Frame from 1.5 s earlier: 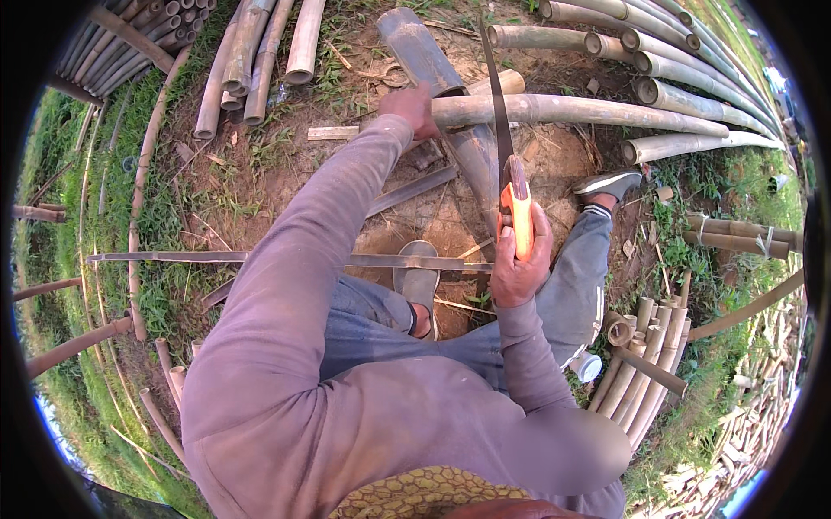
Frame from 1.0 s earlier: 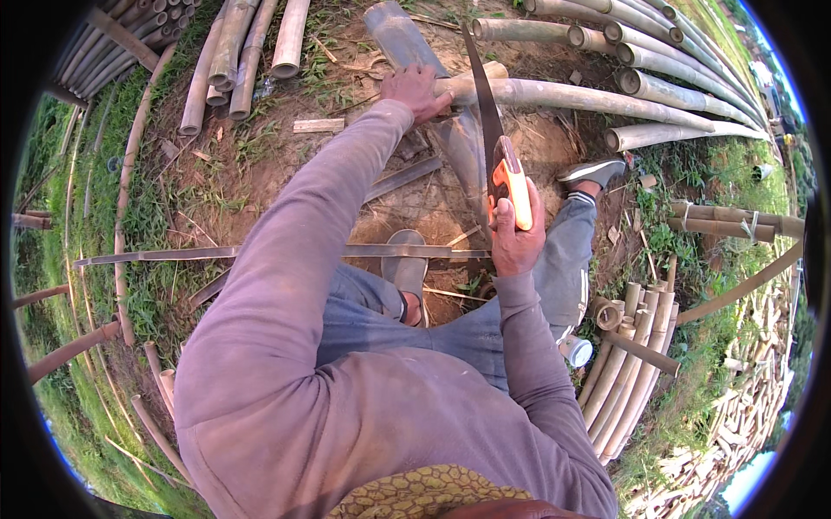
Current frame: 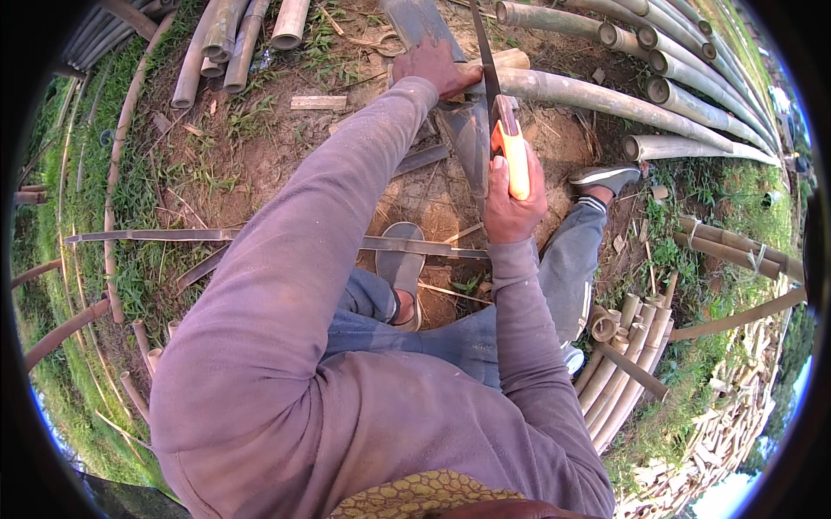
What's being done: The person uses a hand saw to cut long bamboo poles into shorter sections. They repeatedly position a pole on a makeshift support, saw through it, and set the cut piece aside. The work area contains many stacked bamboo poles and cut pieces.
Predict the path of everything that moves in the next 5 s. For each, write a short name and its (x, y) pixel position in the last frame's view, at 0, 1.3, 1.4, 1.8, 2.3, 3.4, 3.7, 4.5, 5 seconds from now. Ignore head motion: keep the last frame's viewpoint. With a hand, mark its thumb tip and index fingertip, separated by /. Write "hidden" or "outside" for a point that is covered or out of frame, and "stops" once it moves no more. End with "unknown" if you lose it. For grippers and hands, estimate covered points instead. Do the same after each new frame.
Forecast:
hand saw with orange handle: (501, 106) (507, 230) (502, 145) (506, 234) (502, 194) (505, 191) (502, 111) (500, 134) (500, 98)
left hand: (482, 74)/(439, 47) (426, 97)/(416, 72) (428, 97)/(419, 71) (423, 94)/(414, 72) (425, 92)/(415, 69) (426, 91)/(415, 65) (432, 94)/(421, 68) (426, 94)/(416, 68) (427, 82)/(421, 61)
right hand: (498, 169)/(520, 149) (505, 285)/(530, 257) (508, 209)/(532, 185) (503, 291)/(527, 264) (501, 254)/(526, 227) (509, 249)/(532, 223) (508, 178)/(529, 156) (497, 195)/(521, 173) (502, 152)/(522, 133)

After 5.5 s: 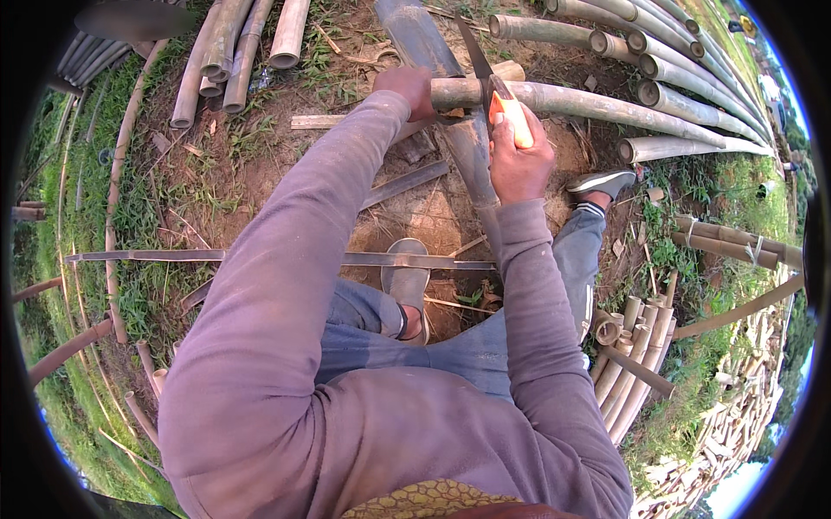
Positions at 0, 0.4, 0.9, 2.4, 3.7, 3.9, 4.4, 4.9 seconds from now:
hand saw with orange handle: (492, 84) (497, 163) (501, 210) (498, 181) (492, 187) (486, 73) (486, 69) (491, 85)
long bamboo pole: (604, 108) (596, 103) (597, 101) (590, 98) (593, 106) (606, 110) stops
right hand: (496, 128)/(514, 110) (507, 221)/(526, 196) (503, 264)/(526, 238) (499, 241)/(523, 214) (500, 234)/(522, 207) (487, 90)/(495, 83) (495, 95)/(504, 88) (499, 119)/(509, 107)

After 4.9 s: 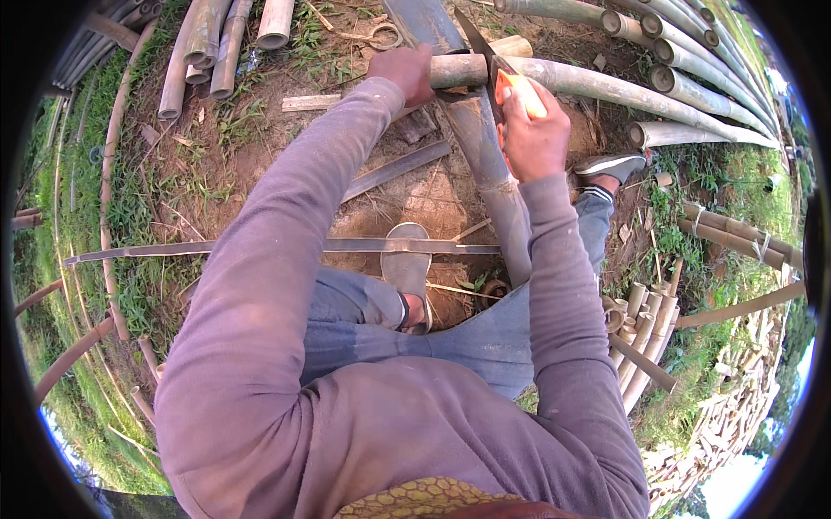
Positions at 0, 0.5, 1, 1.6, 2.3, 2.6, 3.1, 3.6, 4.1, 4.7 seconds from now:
hand saw with orange handle: (496, 65) (496, 82) (482, 82) (482, 118) (431, 162) (417, 152) stops
long bamboo pole: (608, 88) (602, 83) (595, 75) (596, 71) (596, 71) (596, 71) (609, 81) (618, 187) (647, 137) (330, 121)
short bamboo offcut: hidden hidden (435, 63) (355, 92) (584, 275) hidden hidden hidden hidden hidden
left hand: (425, 87)/(414, 62) (424, 94)/(408, 65) (421, 90)/(404, 64) (381, 95)/(373, 91) (494, 225)/(487, 211) (503, 200)/(495, 172) (512, 76)/(523, 42) (565, 231)/(556, 191) (654, 79)/outside (211, 149)/(225, 140)
right hand: (504, 100)/(514, 87) (507, 129)/(521, 110) (493, 130)/(511, 106) (483, 179)/(515, 156) (602, 278)/(580, 267) (729, 412)/(733, 396) (555, 299)/(575, 288) (636, 199)/(612, 181) (610, 193)/(663, 169) (557, 100)/(591, 77)

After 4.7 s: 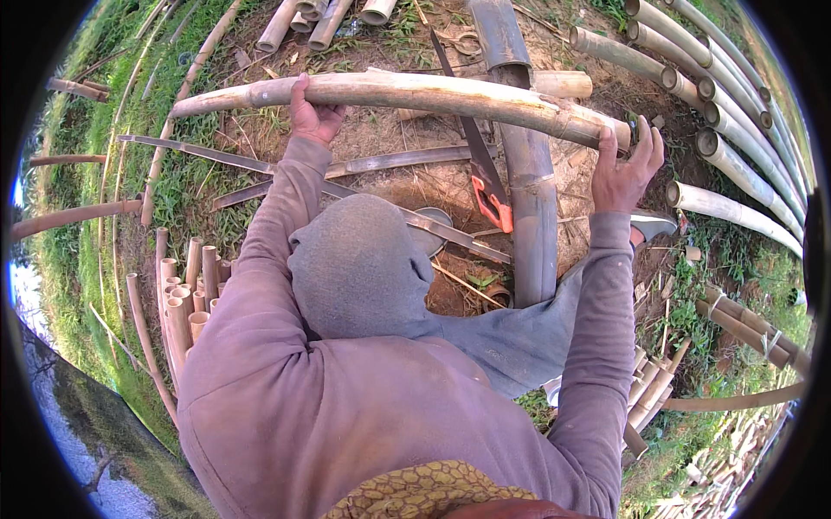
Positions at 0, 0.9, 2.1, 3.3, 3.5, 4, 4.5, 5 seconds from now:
long bamboo pole: (409, 91) (396, 96) (396, 96) hidden hidden (438, 91) (419, 79) (419, 79)
short split bamboo strip: (357, 166) (334, 175) (336, 175) (465, 235) (469, 232) (493, 244) (457, 140) (371, 113)
left hand: (304, 75)/(317, 75) (329, 181)/(337, 171) (299, 194)/(309, 188) unknown
right hand: (601, 128)/(636, 118) (457, 227)/(459, 206) (450, 179)/(461, 159) (554, 245)/(543, 244) (553, 243)/(543, 243) (556, 248)/(546, 247) (631, 177)/(614, 150) (567, 137)/(571, 125)

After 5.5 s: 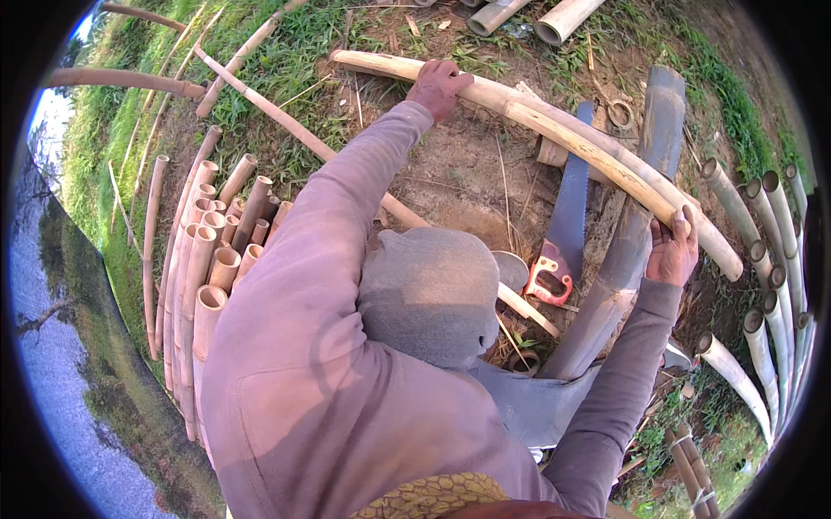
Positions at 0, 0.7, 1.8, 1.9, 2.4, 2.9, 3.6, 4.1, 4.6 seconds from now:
hand saw with orange handle: (567, 221) (560, 226) (622, 327) (632, 308) (645, 281) (651, 264) (659, 267) (658, 272) (668, 260)
long bamboo pole: (565, 123) (591, 145) (600, 149) (601, 148) (609, 153) (610, 155) (602, 147) (596, 146) (585, 139)
short split bamboo strip: (519, 112) (549, 117) (551, 116) (554, 116) (555, 114) (553, 115) (471, 174) stops
left hand: (449, 90)/(467, 80) (547, 130)/(560, 115) (540, 124)/(557, 111) (541, 123)/(556, 109) (538, 121)/(553, 110) (538, 122)/(554, 109) (517, 170)/(547, 147) (599, 167)/(606, 141) (605, 169)/(611, 144)
right hand: (678, 211)/(682, 203) (564, 278)/(568, 272) (575, 381)/(595, 377) (596, 355)/(613, 353) (616, 334)/(629, 334) (628, 315)/(636, 318) (636, 317)/(659, 314) (629, 327)/(652, 320) (644, 309)/(665, 305)

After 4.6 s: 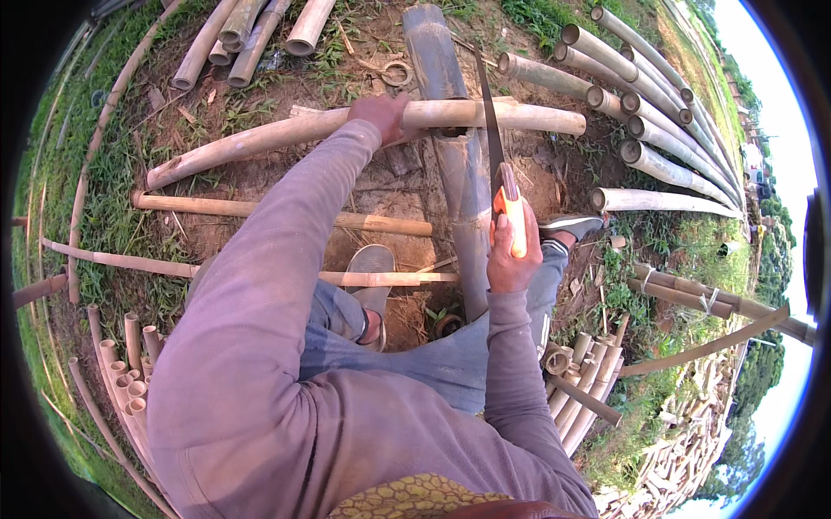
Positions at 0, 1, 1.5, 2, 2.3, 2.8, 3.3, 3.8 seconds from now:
hand saw with orange handle: (501, 166) (498, 123) (506, 142) (504, 133) (509, 246) (508, 214) (503, 163) (499, 120)
left hand: (402, 130)/(396, 106) (400, 129)/(397, 106) (402, 132)/(396, 105) (414, 132)/(407, 108) (415, 131)/(403, 108) (418, 131)/(403, 108) (415, 128)/(406, 104) (424, 131)/(407, 104)
right hand: (503, 222)/(522, 204) (502, 170)/(518, 156) (512, 192)/(526, 178) (508, 184)/(517, 182) (506, 300)/(512, 298) (503, 270)/(510, 265) (500, 217)/(506, 218) (502, 175)/(511, 177)

